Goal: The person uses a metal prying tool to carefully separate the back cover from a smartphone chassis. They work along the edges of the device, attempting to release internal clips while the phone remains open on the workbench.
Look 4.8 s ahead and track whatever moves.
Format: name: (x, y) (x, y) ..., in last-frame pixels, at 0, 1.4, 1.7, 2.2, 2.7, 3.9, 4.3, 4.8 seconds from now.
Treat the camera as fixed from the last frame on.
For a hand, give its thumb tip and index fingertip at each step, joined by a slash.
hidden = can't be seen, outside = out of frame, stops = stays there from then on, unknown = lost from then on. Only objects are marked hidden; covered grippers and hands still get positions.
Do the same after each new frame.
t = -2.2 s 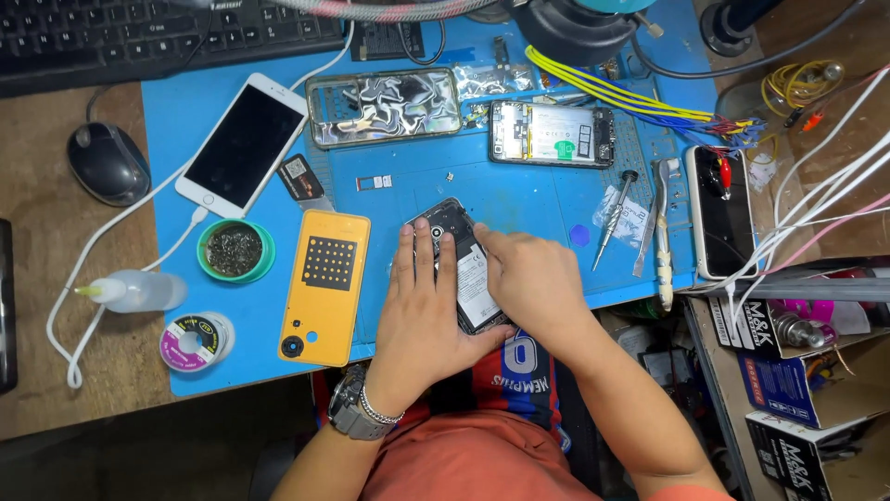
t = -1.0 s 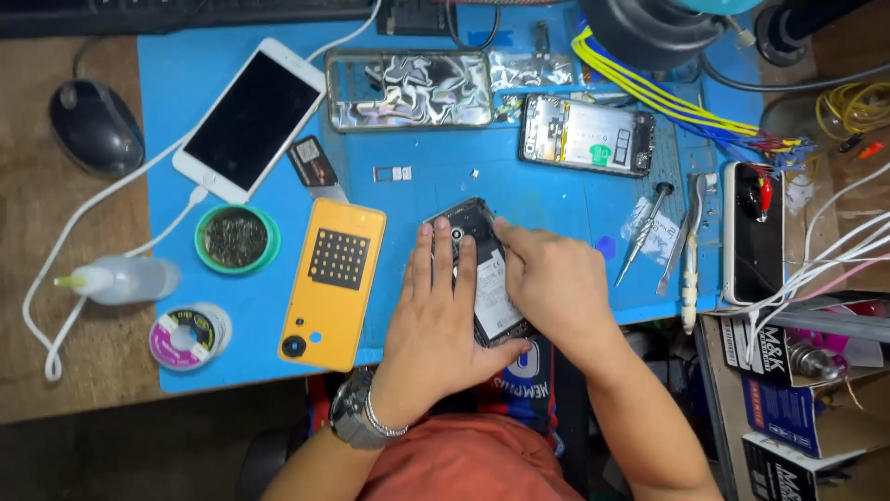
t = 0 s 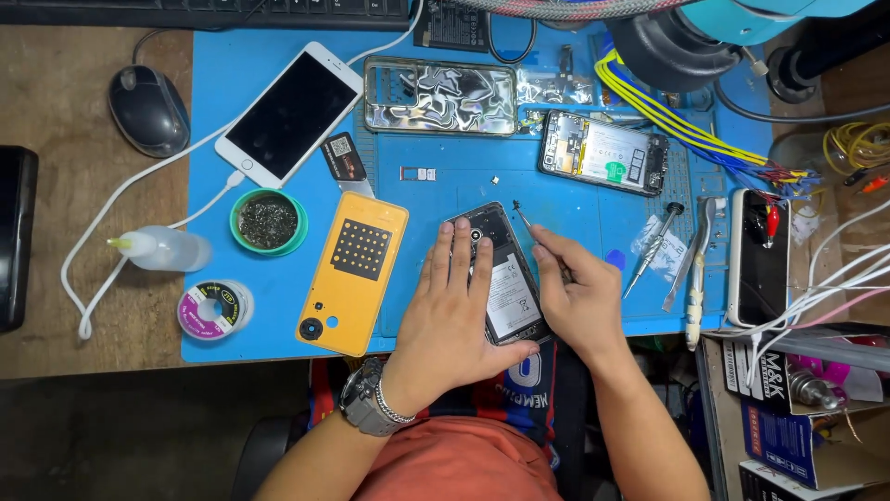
black smartphone chassis with exposed battery and cameras: (496, 276) (493, 274) (491, 274) (492, 276) (505, 297) stops
thin metal prying tool: (540, 235) (523, 238) (524, 236) (525, 238) (540, 230) (544, 280) stops
left hand: (538, 349)/(486, 238) (535, 347)/(483, 235) (534, 347)/(482, 236) (534, 350)/(483, 238) (552, 366)/(487, 255) (534, 325)/(522, 269) (531, 326)/(521, 265) (541, 337)/(520, 264)
right hand: (540, 252)/(535, 229) (537, 252)/(519, 238) (545, 251)/(520, 237) (544, 258)/(522, 241) (549, 247)/(537, 226) (541, 323)/(548, 282) (545, 322)/(547, 285) (549, 316)/(545, 284)

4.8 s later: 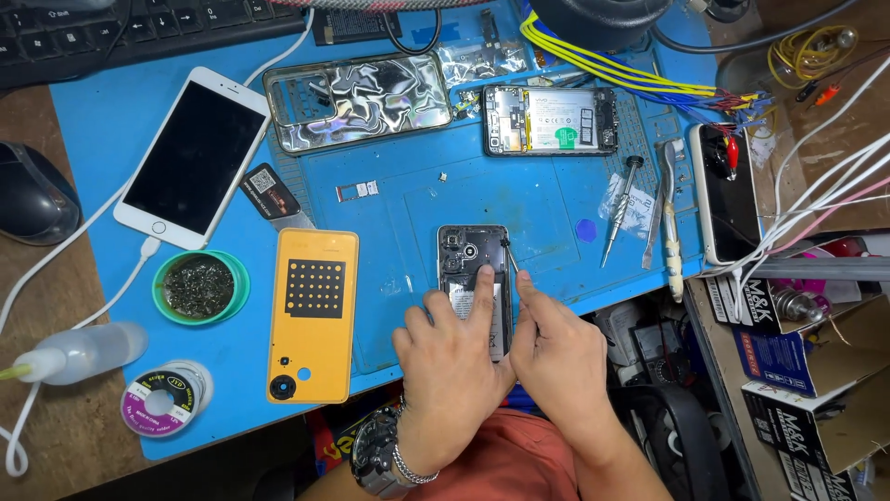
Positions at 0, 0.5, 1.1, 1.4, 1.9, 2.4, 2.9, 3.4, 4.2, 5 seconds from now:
black smartphone chassis with exposed battery and cameras: (473, 299) (475, 303) (474, 302) (474, 299) (475, 301) (459, 310) (459, 307) (456, 310) (453, 302) (456, 301)
thin metal prying tool: (520, 276) (518, 268) (518, 275) (518, 267) (536, 254) (562, 302) (539, 309) (551, 288) (549, 334) (545, 333)
left hand: (525, 336)/(487, 266) (507, 341)/(488, 270) (517, 334)/(488, 268) (508, 334)/(488, 267) (523, 341)/(490, 270) (486, 351)/(490, 289) (490, 338)/(500, 280) (484, 344)/(503, 293) (495, 329)/(509, 297) (498, 328)/(514, 295)
right hand: (529, 310)/(518, 278) (526, 303)/(516, 267) (526, 311)/(518, 277) (524, 310)/(517, 269) (552, 273)/(531, 252) (578, 332)/(557, 303) (553, 340)/(536, 306) (560, 313)/(551, 291) (566, 365)/(552, 334) (563, 365)/(546, 332)

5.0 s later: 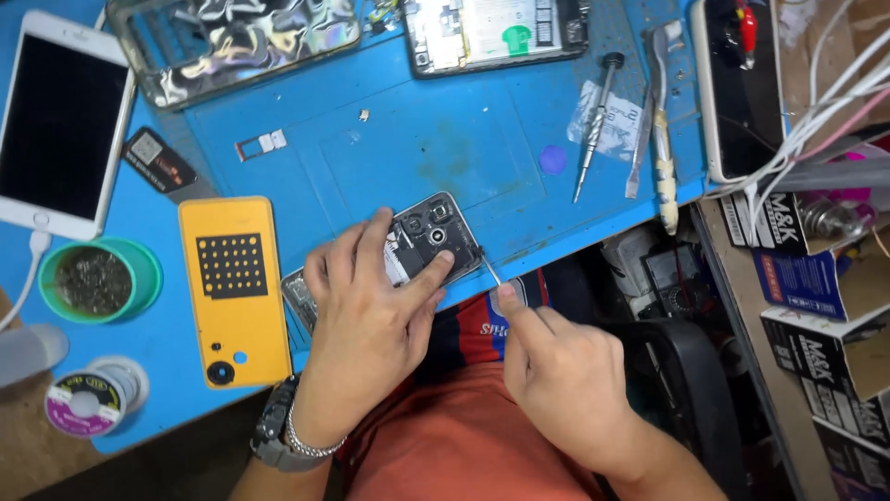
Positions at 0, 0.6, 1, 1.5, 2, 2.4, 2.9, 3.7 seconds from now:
thin metal prying tool: (502, 288) (492, 239) (501, 295) (488, 252) (492, 260) (503, 288) stops
right hand: (524, 323)/(501, 288) (515, 266)/(491, 238) (523, 334)/(504, 299) (515, 288)/(490, 253) (514, 289)/(490, 261) (532, 317)/(504, 289) (525, 317)/(495, 283) (517, 315)/(494, 285)

